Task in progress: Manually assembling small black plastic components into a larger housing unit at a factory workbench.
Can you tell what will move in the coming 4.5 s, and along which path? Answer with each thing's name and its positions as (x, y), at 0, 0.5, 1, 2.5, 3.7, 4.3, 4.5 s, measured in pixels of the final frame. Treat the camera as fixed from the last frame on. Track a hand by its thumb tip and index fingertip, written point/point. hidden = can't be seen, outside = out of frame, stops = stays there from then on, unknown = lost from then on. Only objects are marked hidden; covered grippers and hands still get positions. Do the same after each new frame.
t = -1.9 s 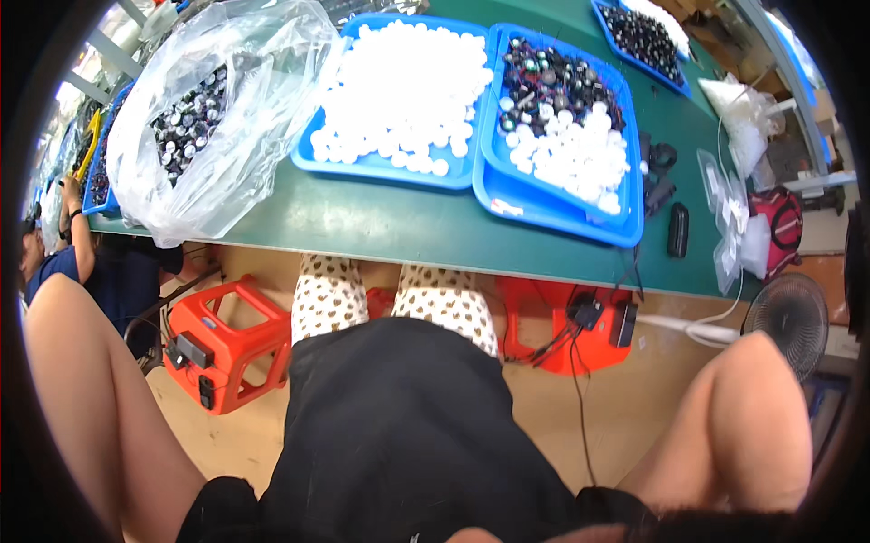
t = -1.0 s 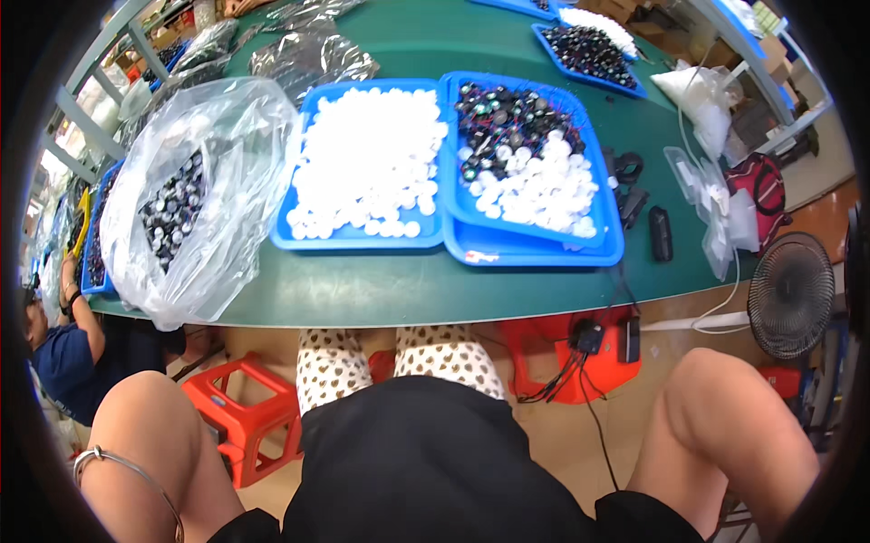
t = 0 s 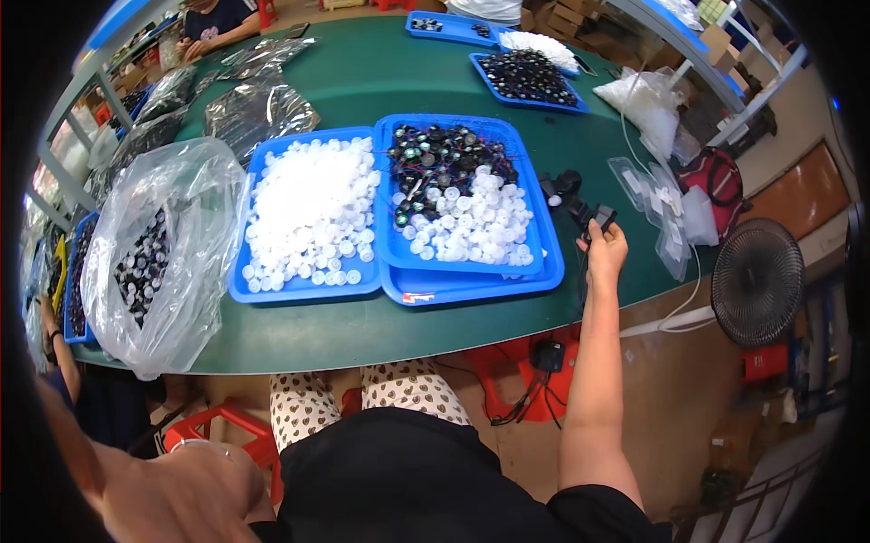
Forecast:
black wrist camera with strap: (594, 217) (603, 230) (614, 250) (589, 182) (294, 362) (279, 332) (287, 322)
black wrist camera with strap: (561, 183) (561, 183) (561, 183) (554, 356) (295, 444) (272, 428) (286, 416)
right hand: (592, 222)/(599, 220) (606, 243)/(616, 229) (617, 264)/(619, 253) (598, 404)/(575, 401) (361, 468)/(346, 448) (366, 472)/(378, 440) (367, 450)/(372, 426)

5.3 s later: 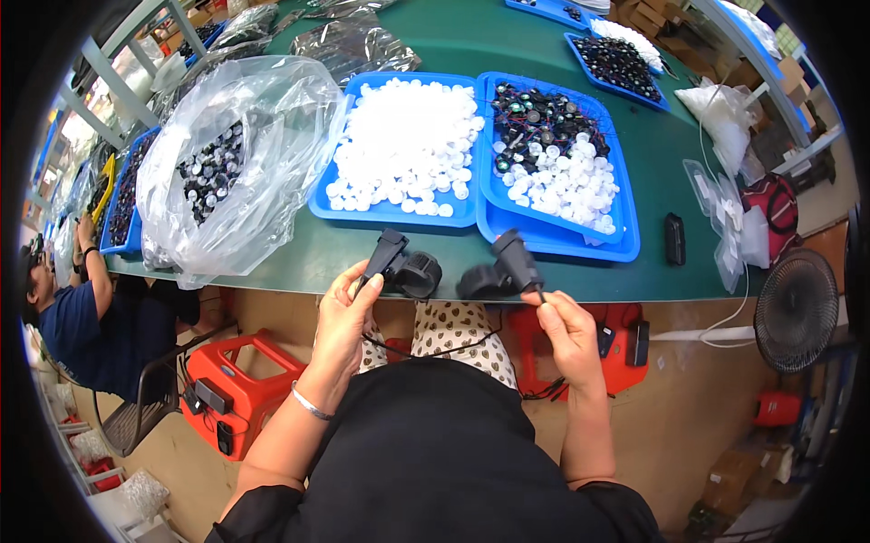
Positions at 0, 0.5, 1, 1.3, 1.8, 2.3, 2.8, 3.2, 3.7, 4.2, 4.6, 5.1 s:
black wrist camera with strap: (398, 265) (388, 263) (396, 259) (397, 253) (418, 247) (441, 241) (431, 248) stops
black wrist camera with strap: (506, 269) (488, 279) (493, 283) (489, 277) (425, 243) (401, 262) (386, 262) stops
blue tray of black and white parts: (553, 156) (553, 156) (553, 156) (553, 156) (553, 156) (553, 156) (553, 156) (597, 126) (620, 141) (603, 158) (596, 152) (596, 152)
black eyeglasses: hidden hidden hidden hidden hidden hidden hidden (532, 164) (532, 164) (532, 164) (532, 164) (609, 152)
left hand: (382, 280)/(373, 264) (373, 280)/(373, 277) (359, 274)/(375, 284) (364, 275)/(376, 271) (414, 297)/(420, 275) (419, 295)/(430, 289) (406, 292)/(420, 285) (408, 292)/(422, 284) (407, 293)/(420, 286) (401, 293)/(416, 284) stops
right hand: (543, 307)/(531, 297) (522, 299)/(523, 299) (532, 296)/(520, 287) (529, 292)/(518, 277) (458, 287)/(454, 258) (459, 299)/(464, 262) (571, 194)/(543, 204) (635, 186)/(626, 190) (640, 204)/(635, 205) (626, 218)/(621, 217) (542, 184)/(559, 166) (610, 158)/(617, 145)

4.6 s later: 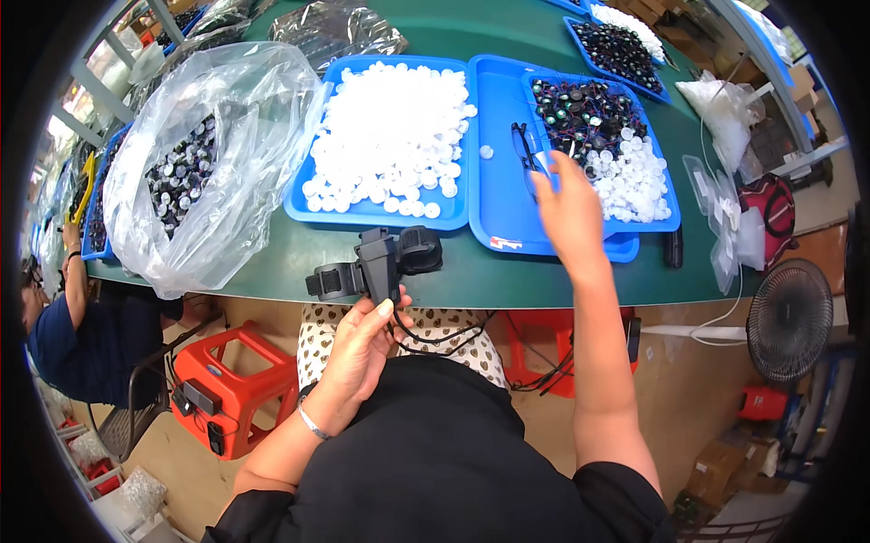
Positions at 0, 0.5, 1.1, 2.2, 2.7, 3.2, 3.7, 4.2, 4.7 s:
black wrist camera with strap: (415, 250) (414, 250) (415, 249) (413, 245) (414, 246) (412, 247) (409, 247) (386, 256) (372, 255)
black wrist camera with strap: (367, 269) (366, 270) (369, 267) (364, 266) (367, 267) (374, 265) (422, 284) (436, 261) (419, 260)
black eyeglasses: (526, 153) (613, 151) (589, 175) stops
white tissue: (541, 163) (541, 163) (601, 242) (713, 227) (688, 232) (652, 239) stops
left hand: (383, 303)/(399, 291) (384, 304)/(400, 291) (388, 302)/(403, 292) (382, 298)/(396, 287) (382, 301)/(396, 290) (395, 302)/(406, 289) (438, 319)/(439, 295) (431, 308)/(441, 294) (407, 294)/(434, 302)
right hand: (538, 181)/(557, 162) (613, 157)/(622, 144) (596, 240)/(610, 245) (728, 254)/(738, 246) (668, 227)/(669, 208) (670, 248)/(671, 232) (426, 311)/(431, 283) (437, 283)/(433, 278) (423, 295)/(431, 276)

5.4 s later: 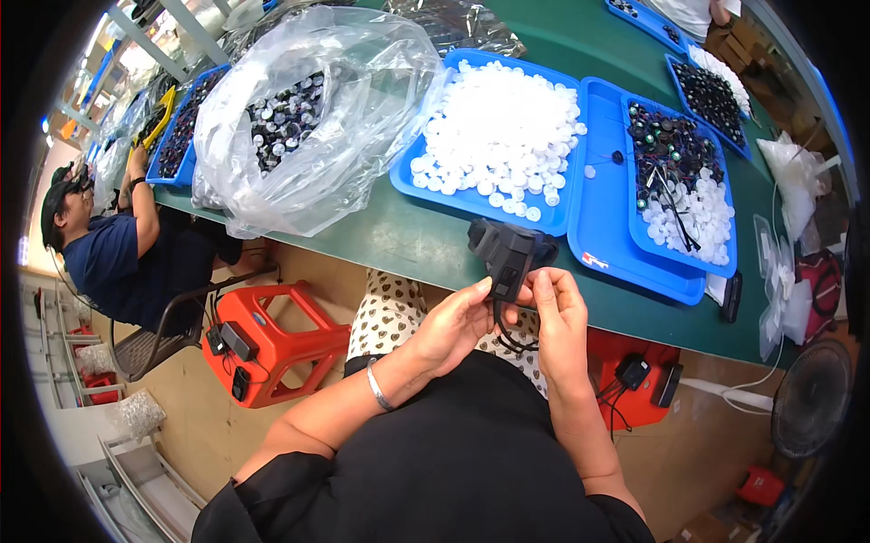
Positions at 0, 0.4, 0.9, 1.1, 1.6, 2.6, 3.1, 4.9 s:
black wrist camera with strap: (512, 238) (542, 235) (515, 236) (522, 245) (675, 291) (711, 347) (670, 267) (373, 239)
black wrist camera with strap: (510, 255) (489, 243) (420, 240) (434, 236) (621, 285) (731, 472) (553, 468) hidden
left hand: (485, 278)/(523, 287) (470, 279)/(518, 281) (454, 296)/(473, 239) (454, 298)/(484, 243) (659, 381)/(632, 292) (700, 409)/(711, 375) (653, 305)/(655, 278) (397, 313)/(389, 317)
right hand: (535, 277)/(526, 278) (534, 288)/(506, 284) (484, 348)/(519, 324) (495, 352)/(533, 328) (565, 402)/(562, 401) (711, 476)/(711, 476) (545, 481)/(544, 480) (809, 325)/(784, 298)

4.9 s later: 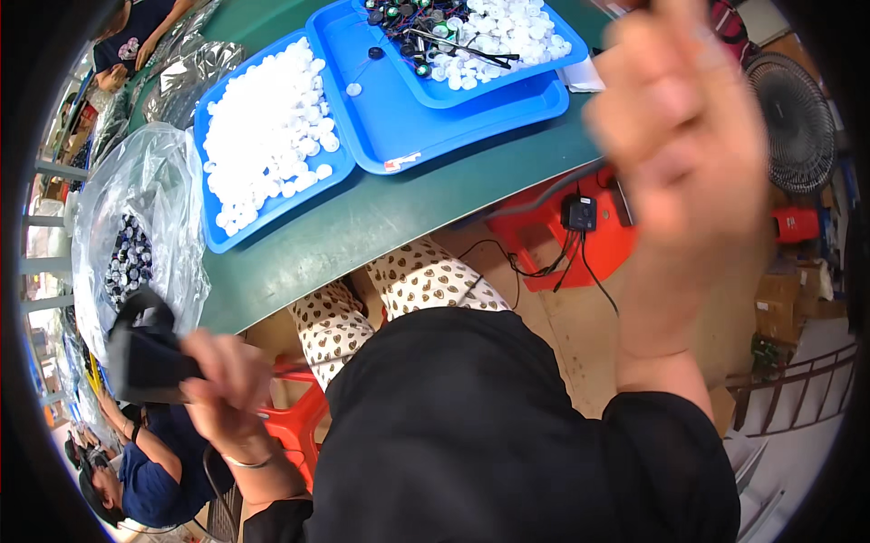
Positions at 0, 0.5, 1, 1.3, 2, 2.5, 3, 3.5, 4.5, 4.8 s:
black wrist camera with strap: (147, 353) (158, 310) (171, 275) (178, 256) (299, 224) (318, 245) (305, 239) (316, 234) (327, 226) (334, 208)
black wrist camera with strap: hidden hidden hidden (520, 27) (386, 109) stops
black lens cap: hidden hidden hidden hidden hidden hidden hidden (350, 235) (603, 61) hidden

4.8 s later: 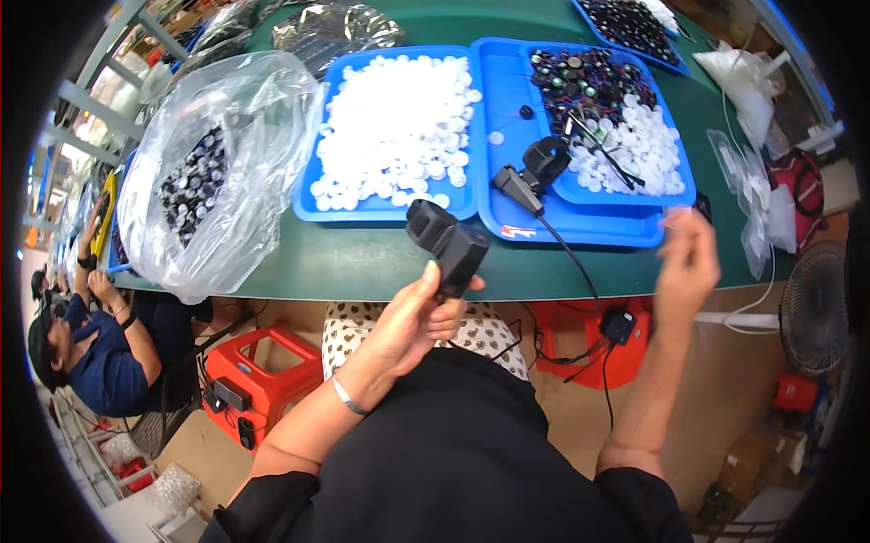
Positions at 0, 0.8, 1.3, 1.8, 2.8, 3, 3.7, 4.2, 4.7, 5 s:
black wrist camera with strap: (451, 244) (448, 245) (453, 247) (444, 256) (398, 296) (391, 302) (365, 362) (409, 356) (402, 348) (402, 336)
black wrist camera with strap: (530, 176) (530, 176) (530, 176) (530, 176) (530, 176) (530, 176) (530, 176) (528, 202) (523, 212) (524, 232)
black lens cap: hidden hidden hidden hidden hidden hidden hidden hidden (486, 229) (465, 216)
left hand: (430, 258)/(480, 287) (444, 281)/(462, 294) (441, 283)/(483, 281) (421, 273)/(424, 239) (379, 114)/(384, 106) (369, 113)/(378, 108) (405, 189)/(415, 188) (495, 201)/(500, 189) (508, 236)/(487, 210) (460, 207)/(469, 215)
right hand: (665, 228)/(669, 217) (468, 281)/(458, 263) (455, 288)/(471, 257) (448, 292)/(466, 256) (391, 334)/(409, 309) (386, 343)/(404, 318) (570, 169)/(561, 134) (576, 182)/(559, 153) (521, 226)/(534, 194) (528, 240)/(531, 206)

